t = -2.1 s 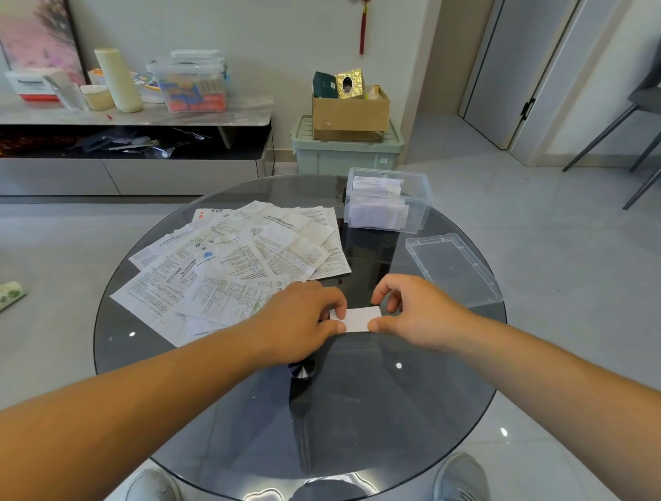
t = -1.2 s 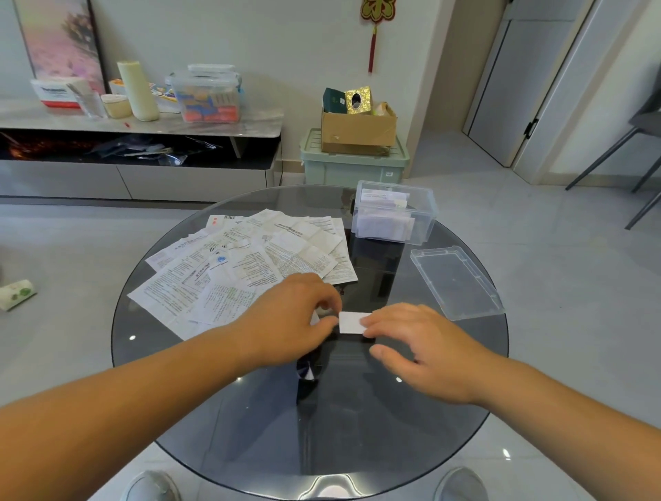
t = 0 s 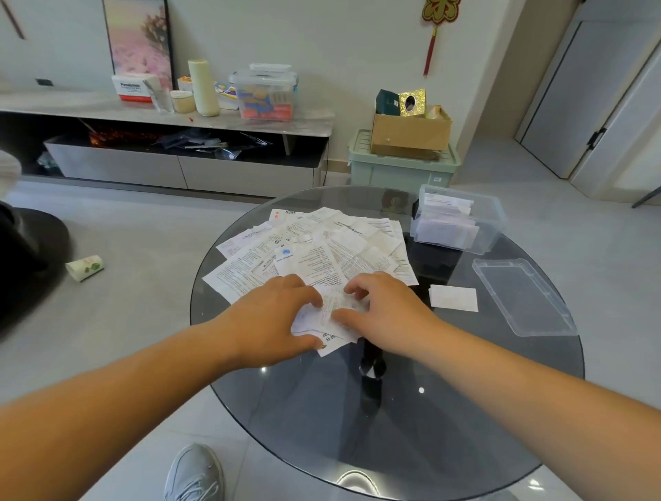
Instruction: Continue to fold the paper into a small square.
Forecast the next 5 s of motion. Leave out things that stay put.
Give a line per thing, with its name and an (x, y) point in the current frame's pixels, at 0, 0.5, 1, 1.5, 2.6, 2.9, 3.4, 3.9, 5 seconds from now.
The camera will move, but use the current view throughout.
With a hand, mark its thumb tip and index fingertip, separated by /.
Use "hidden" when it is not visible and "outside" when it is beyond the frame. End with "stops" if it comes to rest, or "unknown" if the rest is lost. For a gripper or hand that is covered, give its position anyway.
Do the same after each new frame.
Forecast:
white leaflet with green logo: (325, 312) (366, 307) (425, 351) (425, 336) (412, 338) (412, 340) (410, 341) (404, 353) (427, 329)
left hand: (325, 336)/(326, 298) (371, 361)/(363, 300) (421, 375)/(421, 354) (424, 355)/(416, 356) (417, 347)/(417, 329) (412, 351)/(419, 326) (424, 348)/(419, 307) (417, 357)/(402, 329) (421, 323)/(414, 327)
right hand: (332, 311)/(341, 288) (387, 299)/(392, 296) (449, 349)/(449, 343) (458, 314)/(450, 338) (418, 348)/(426, 336) (425, 355)/(431, 335) (435, 353)/(427, 335) (425, 362)/(427, 321) (441, 332)/(447, 338)

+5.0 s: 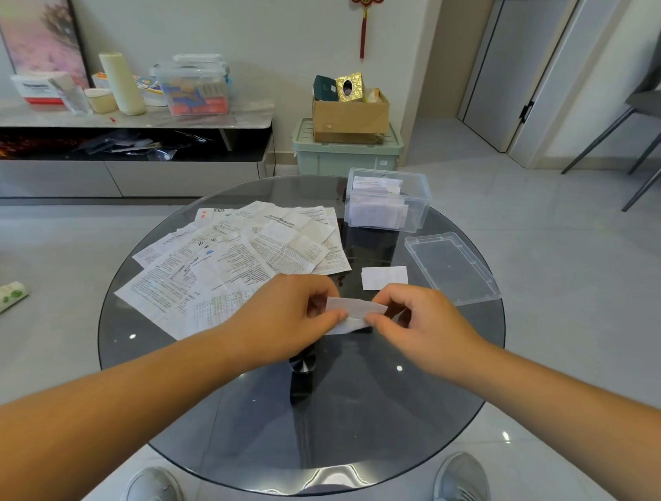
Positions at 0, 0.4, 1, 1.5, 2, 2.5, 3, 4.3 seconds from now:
white leaflet with green logo: (353, 314) (357, 313) (362, 315) (353, 333) (354, 332) (357, 332) (358, 335) (383, 284)
left hand: (344, 310)/(338, 315) (350, 307)/(343, 266) (342, 331)/(344, 330) (354, 334)/(348, 317) (344, 336)/(350, 318) (346, 335)/(351, 316) (358, 344)/(345, 321) (386, 296)/(379, 274)
right hand: (367, 316)/(372, 321) (370, 307)/(372, 307) (370, 315)/(367, 306) (358, 335)/(366, 333) (355, 347)/(363, 318) (376, 347)/(369, 321) (360, 337)/(370, 318) (389, 274)/(382, 274)

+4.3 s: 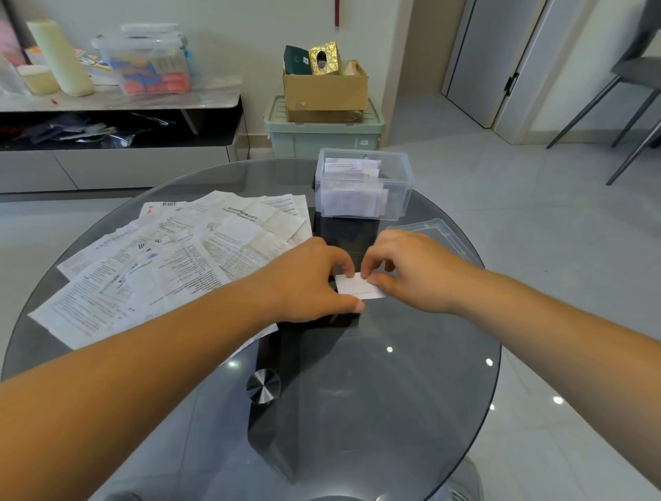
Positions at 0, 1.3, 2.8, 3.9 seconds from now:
white leaflet with green logo: hidden hidden (238, 397) (247, 373)
left hand: (363, 301)/(355, 274) (335, 279)/(316, 252) (266, 386)/(269, 379) (272, 363)/(272, 317)
right hand: (367, 273)/(359, 273) (365, 282)/(366, 269) (300, 392)/(304, 387) (276, 370)/(281, 330)

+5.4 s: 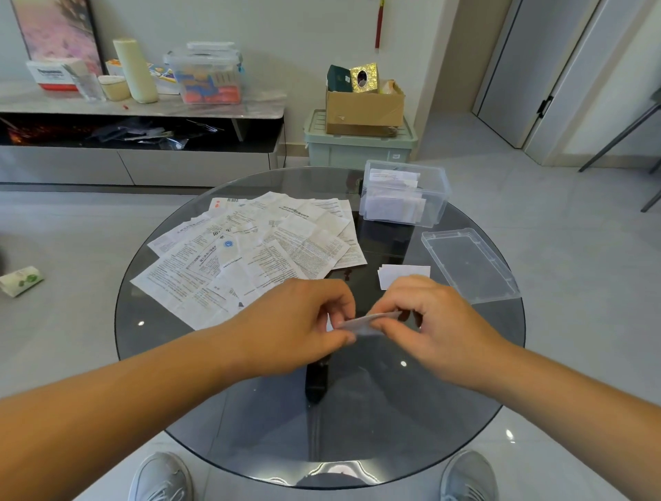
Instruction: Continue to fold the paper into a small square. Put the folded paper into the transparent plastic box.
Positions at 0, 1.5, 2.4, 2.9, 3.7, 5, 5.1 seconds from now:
small folded white paper: (403, 279) (403, 279) (403, 279) (403, 279) (412, 277) (427, 150) (435, 137)
white leaflet with green logo: (406, 275) (406, 275) (406, 275) (406, 275) (412, 276) (426, 151) (435, 137)
white leaflet with green logo: (367, 323) (358, 336) (362, 335) (384, 293) (404, 281) (421, 168) (431, 152)
left hand: (354, 331)/(352, 323) (356, 334)/(342, 332) (354, 343)/(348, 317) (376, 302)/(373, 297) (401, 283)/(390, 272) (409, 196)/(404, 167) (408, 199)/(403, 162)
right hand: (375, 321)/(371, 326) (355, 343)/(372, 325) (358, 350)/(358, 316) (386, 300)/(388, 293) (405, 276)/(401, 268) (427, 166)/(425, 173) (430, 149)/(431, 158)

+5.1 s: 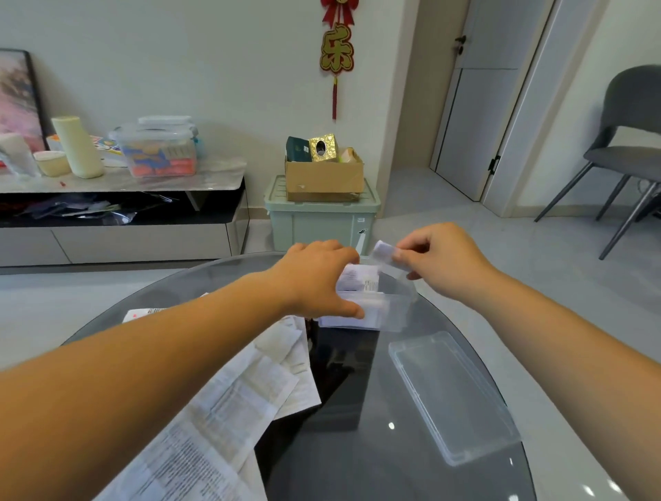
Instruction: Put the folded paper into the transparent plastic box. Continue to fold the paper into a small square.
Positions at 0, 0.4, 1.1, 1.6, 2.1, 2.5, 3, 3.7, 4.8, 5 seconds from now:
small folded white paper: (388, 254) (371, 251) (362, 270) (354, 275) hidden hidden hidden hidden hidden hidden
white leaflet with green logo: (388, 254) (371, 251) (362, 270) (354, 275) hidden hidden hidden hidden hidden hidden
white leaflet with green logo: (388, 254) (371, 251) (362, 270) (356, 276) hidden hidden hidden hidden hidden hidden
left hand: (367, 310)/(359, 259) (367, 311)/(353, 261) (363, 306)/(354, 284) (359, 305)/(352, 284) (359, 302)/(349, 278) (360, 302)/(353, 274) (361, 303)/(349, 284) (360, 305)/(348, 260) outside/(161, 498) outside/(158, 492)
right hand: (387, 250)/(389, 261) (377, 252)/(376, 257) (363, 267)/(362, 273) (358, 274)/(354, 278) (349, 280)/(354, 287) (350, 259)/(345, 280) (351, 265)/(361, 288) (350, 257)/(347, 275) outside/(219, 455) outside/(223, 455)

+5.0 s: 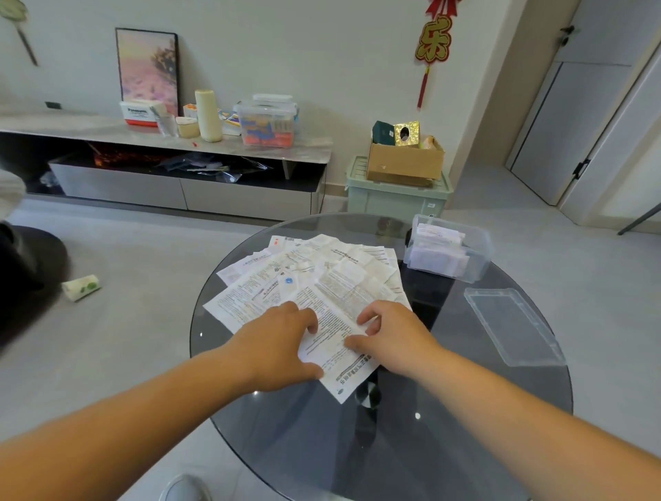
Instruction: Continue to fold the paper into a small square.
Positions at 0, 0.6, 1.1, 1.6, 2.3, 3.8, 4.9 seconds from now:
printed leaflet with bold black heading: (328, 339) (409, 370) (465, 288) (423, 352) (414, 356) (435, 333) (420, 350)
left hand: (327, 370)/(319, 329) (413, 329)/(418, 326) (429, 298)/(422, 298) (410, 376)/(389, 354) (402, 370)/(401, 352) (408, 329)/(416, 330) (420, 358)/(400, 349)
right hand: (341, 340)/(355, 320) (426, 339)/(424, 344) (484, 313)/(464, 302) (428, 374)/(443, 333) (432, 382)/(441, 340) (447, 335)/(455, 335) (424, 354)/(427, 349)

